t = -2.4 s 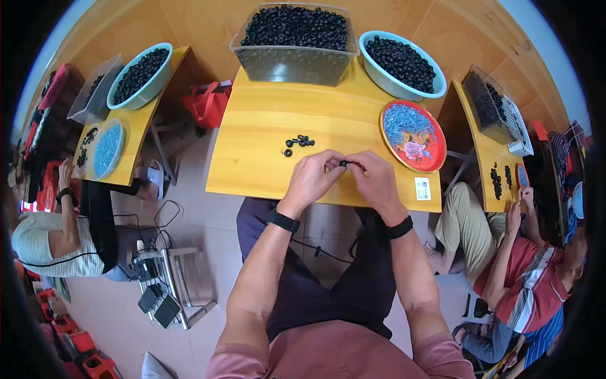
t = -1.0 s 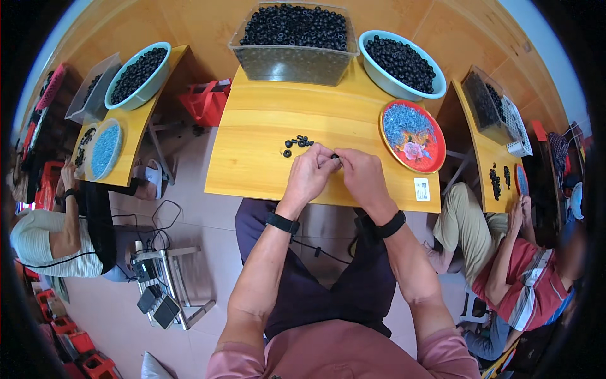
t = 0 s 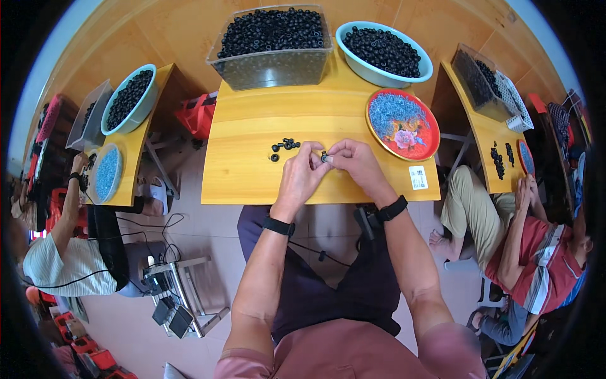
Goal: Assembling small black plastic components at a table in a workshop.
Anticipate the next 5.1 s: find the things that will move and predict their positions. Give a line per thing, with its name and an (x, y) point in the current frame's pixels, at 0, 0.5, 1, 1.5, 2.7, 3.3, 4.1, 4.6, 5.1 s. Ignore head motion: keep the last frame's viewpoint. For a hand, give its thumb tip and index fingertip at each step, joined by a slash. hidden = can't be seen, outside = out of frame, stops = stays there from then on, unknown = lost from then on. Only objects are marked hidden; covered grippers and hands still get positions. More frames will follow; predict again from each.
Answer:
black plastic ring: (275, 157) (275, 157) (275, 157) (275, 157) (275, 157) (279, 155) (334, 153) (324, 152) (321, 152)
left hand: (329, 164)/(319, 152) (333, 166)/(326, 156) (333, 166)/(322, 160) (332, 170)/(320, 167) (334, 168)/(324, 170) (340, 177)/(340, 158) (322, 160)/(320, 153) stops
right hand: (329, 159)/(329, 157) (330, 162)/(330, 157) (329, 160)/(329, 158) (327, 165)/(326, 161) (396, 72)/(407, 65) (289, 153)/(285, 152) (333, 158)/(338, 153) (401, 131)/(400, 134) (402, 138)/(403, 138)

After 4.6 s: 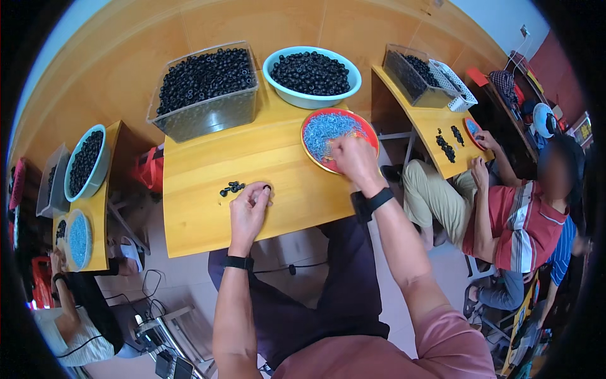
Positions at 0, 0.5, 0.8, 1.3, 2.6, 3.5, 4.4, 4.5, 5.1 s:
right hand: (338, 148)/(338, 151) (342, 154)/(344, 153) (339, 153)/(341, 155) (347, 148)/(345, 148) (269, 198)/(268, 194) (272, 198)/(272, 192) (276, 192)/(278, 188) stops

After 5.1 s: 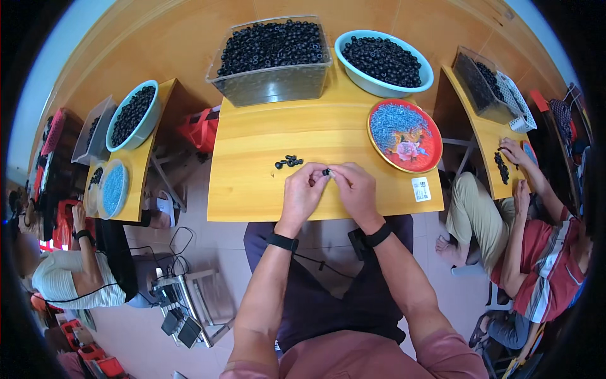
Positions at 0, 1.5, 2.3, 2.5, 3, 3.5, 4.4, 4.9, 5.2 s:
black plastic ring: (326, 171) (344, 183) (325, 168) (334, 173) (339, 171) (350, 168) (336, 179) stops
small black plastic insert: hidden hidden (359, 165) (366, 166) (379, 160) (367, 166) (340, 178) (340, 178) hidden
left hand: (327, 176)/(323, 169) (341, 189)/(341, 179) (329, 175)/(326, 168) (334, 178)/(331, 170) (338, 174)/(334, 171) (348, 171)/(345, 168) (337, 183)/(333, 174) stops
right hand: (334, 174)/(332, 168) (317, 156)/(317, 152) (359, 169)/(358, 162) (367, 170)/(365, 164) (381, 164)/(379, 157) (395, 163)/(395, 157) (346, 181)/(345, 173) (346, 181)/(344, 175) (346, 175)/(342, 170)

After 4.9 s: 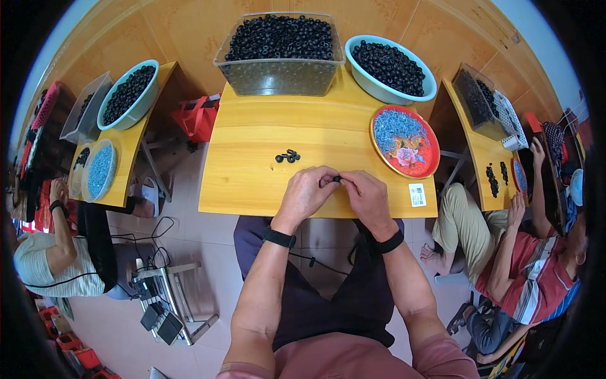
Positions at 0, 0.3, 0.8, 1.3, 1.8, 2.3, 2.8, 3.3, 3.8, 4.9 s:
left hand: (336, 183)/(332, 174) (336, 182)/(330, 174) (334, 178)/(329, 176) (347, 175)/(340, 162) (343, 177)/(335, 172) (336, 185)/(330, 178) (339, 185)/(329, 181) (343, 184)/(333, 172) (337, 186)/(330, 178) (340, 174)/(334, 174)
right hand: (346, 181)/(345, 174) (346, 175)/(343, 170) (342, 179)/(336, 170) (348, 163)/(350, 159) (346, 167)/(348, 166) (336, 178)/(339, 178) (338, 178)/(340, 178) (340, 177)/(341, 173) (363, 114)/(362, 97) (331, 276)/(320, 264)

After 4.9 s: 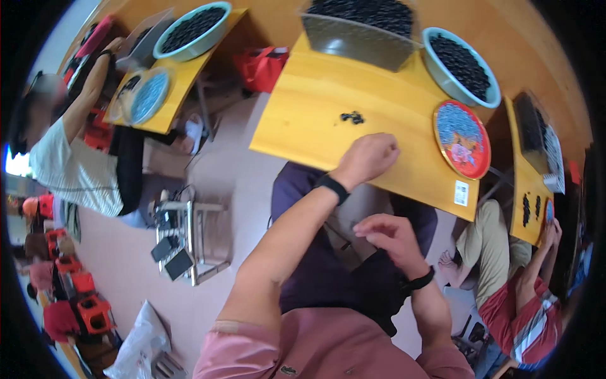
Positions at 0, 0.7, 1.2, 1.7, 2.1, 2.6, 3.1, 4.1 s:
black plastic ring: (344, 117) (344, 117) (344, 117) (344, 117) (334, 115) (377, 139) stops
left hand: (398, 150)/(391, 149) (392, 151)/(385, 151) (393, 153)/(385, 153) (349, 124)/(343, 109) (339, 119)/(332, 112) (375, 144)/(372, 132) (382, 148)/(381, 138) (382, 147)/(379, 139)
right hand: (365, 248)/(357, 233) (416, 206)/(398, 188) (430, 208)/(406, 190) (438, 215)/(415, 198) (438, 215)/(432, 222) (450, 150)/(445, 147) (449, 150)/(447, 150) (457, 163)/(456, 162)

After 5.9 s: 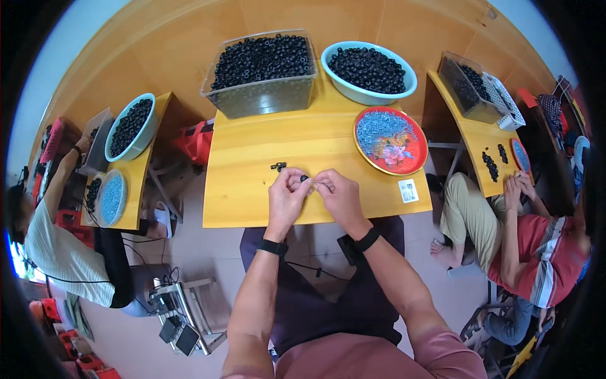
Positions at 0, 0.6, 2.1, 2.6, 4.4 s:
right hand: (316, 184)/(319, 180) (317, 186)/(317, 180) (323, 181)/(323, 179) (326, 178)/(324, 174) (314, 173)/(313, 167)

